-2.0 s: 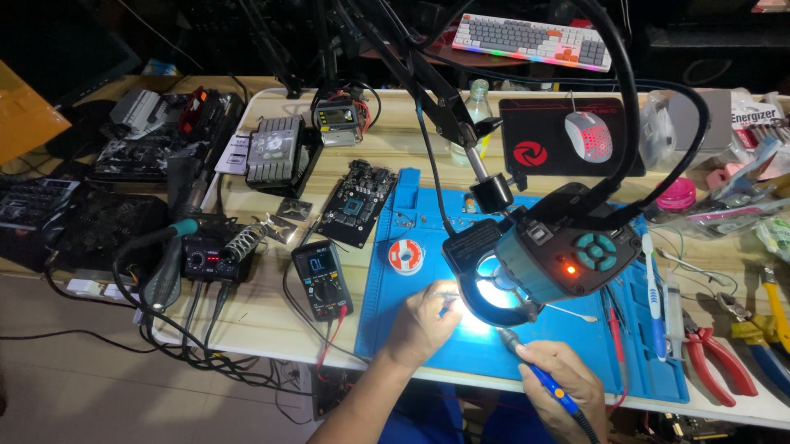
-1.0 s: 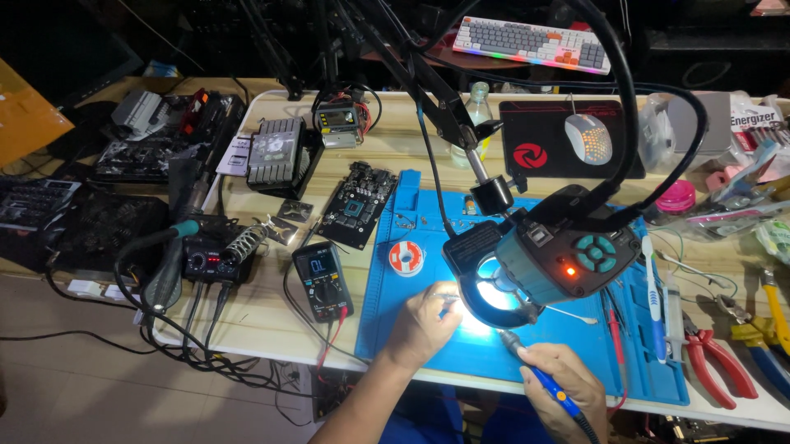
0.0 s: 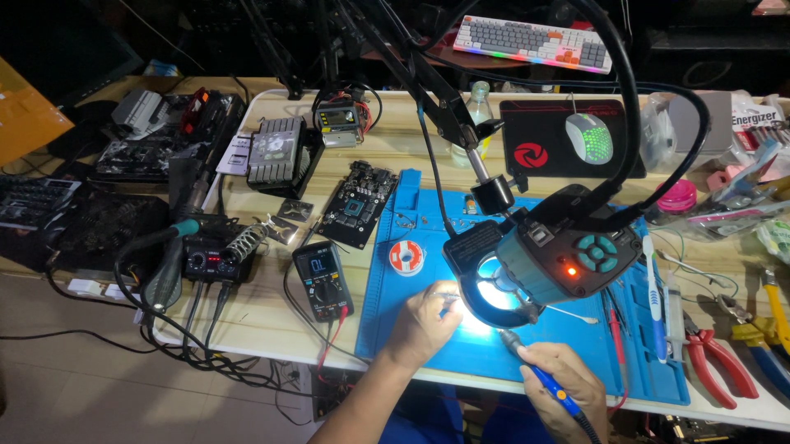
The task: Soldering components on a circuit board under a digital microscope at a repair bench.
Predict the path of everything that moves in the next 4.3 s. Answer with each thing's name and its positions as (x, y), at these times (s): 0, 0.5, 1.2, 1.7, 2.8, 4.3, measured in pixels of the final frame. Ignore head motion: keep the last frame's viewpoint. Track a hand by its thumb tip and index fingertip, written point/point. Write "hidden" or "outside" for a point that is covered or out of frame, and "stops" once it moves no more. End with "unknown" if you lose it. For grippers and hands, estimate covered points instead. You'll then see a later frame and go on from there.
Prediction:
right hand: (522, 370)/(517, 352) (522, 371)/(519, 352) (530, 366)/(533, 347) (531, 367)/(535, 346) (522, 359)/(525, 347) (527, 366)/(528, 348)

